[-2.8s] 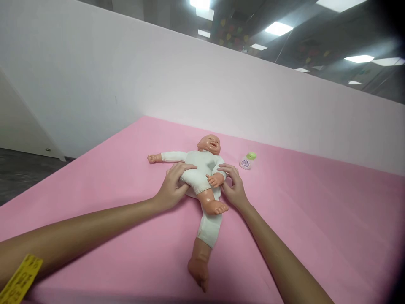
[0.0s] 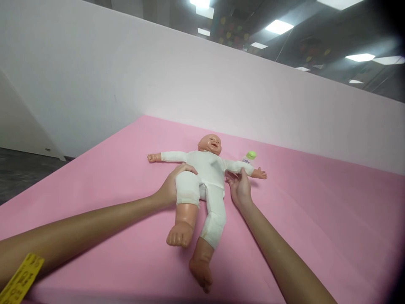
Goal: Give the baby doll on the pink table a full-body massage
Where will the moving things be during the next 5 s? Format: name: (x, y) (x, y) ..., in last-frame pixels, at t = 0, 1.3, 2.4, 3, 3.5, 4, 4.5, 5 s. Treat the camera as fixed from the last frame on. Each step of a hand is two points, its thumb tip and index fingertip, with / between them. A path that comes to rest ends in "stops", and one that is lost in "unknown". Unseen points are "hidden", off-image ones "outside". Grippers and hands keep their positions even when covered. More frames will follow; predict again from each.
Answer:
left hand: (199, 188)/(198, 176) (198, 203)/(203, 195) (193, 190)/(202, 184) stops
right hand: (241, 166)/(237, 166) (234, 165)/(232, 171) (219, 177)/(224, 181) (223, 182)/(230, 188) (221, 189)/(230, 197) (220, 190)/(229, 200) (219, 192)/(228, 200) (216, 194)/(226, 203)

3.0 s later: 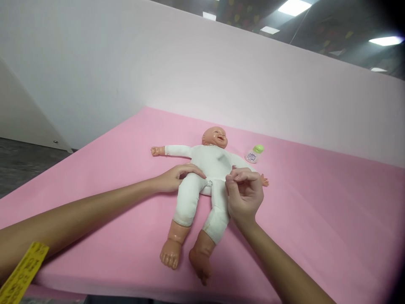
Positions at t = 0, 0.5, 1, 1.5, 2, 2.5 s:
right hand: (229, 176)/(237, 182) (227, 183)/(236, 192) (226, 184)/(236, 195) (225, 186)/(234, 195) (222, 189)/(232, 199) (215, 185)/(222, 189)

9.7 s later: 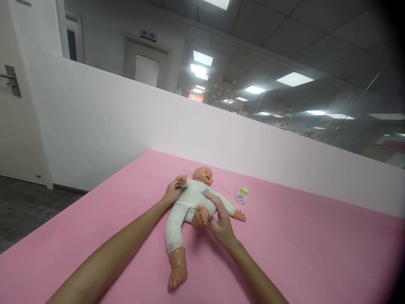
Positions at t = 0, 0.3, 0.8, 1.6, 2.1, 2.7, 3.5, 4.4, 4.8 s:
left hand: (188, 185)/(187, 177) (188, 183)/(184, 178) (192, 183)/(194, 179) (195, 190)/(197, 184) (193, 184)/(193, 180) (192, 186)/(192, 183) unknown
right hand: (210, 214)/(206, 196) (215, 197)/(218, 184) (214, 207)/(207, 197) (207, 202)/(209, 192) (205, 207)/(205, 197) (204, 211)/(203, 200) (203, 206)/(203, 198) (201, 209)/(204, 202) (203, 209)/(203, 202)

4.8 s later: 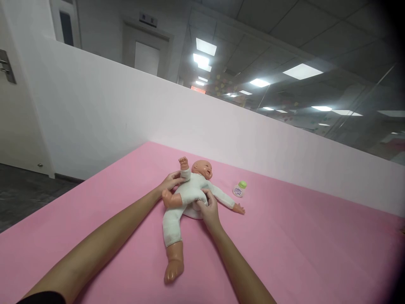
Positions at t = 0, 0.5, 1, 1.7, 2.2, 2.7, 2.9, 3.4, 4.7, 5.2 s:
left hand: (188, 180)/(188, 176) (188, 178)/(188, 176) (187, 177)/(188, 177) (188, 178)/(188, 178) (189, 178)/(188, 179) (189, 179)/(189, 179) (189, 180)/(190, 180) (188, 178)/(188, 180) (186, 177)/(184, 174) (181, 171)/(178, 171)
right hand: (198, 200)/(199, 193) (198, 197)/(198, 190) (200, 196)/(199, 189) (198, 199)/(197, 191) (198, 200)/(197, 192) (197, 199)/(197, 192) (198, 197)/(197, 191) (198, 197)/(197, 191) (210, 205)/(207, 198) (215, 222)/(206, 213)

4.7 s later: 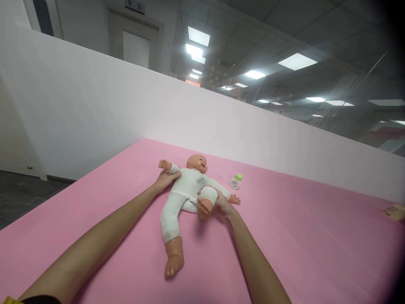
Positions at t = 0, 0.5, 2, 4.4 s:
left hand: (182, 173)/(180, 170) (176, 167)/(173, 167) (160, 166)/(158, 165) (193, 180)/(185, 181)
right hand: (206, 199)/(204, 193) (211, 215)/(202, 207) (214, 199)/(211, 202) (213, 159)/(202, 161)

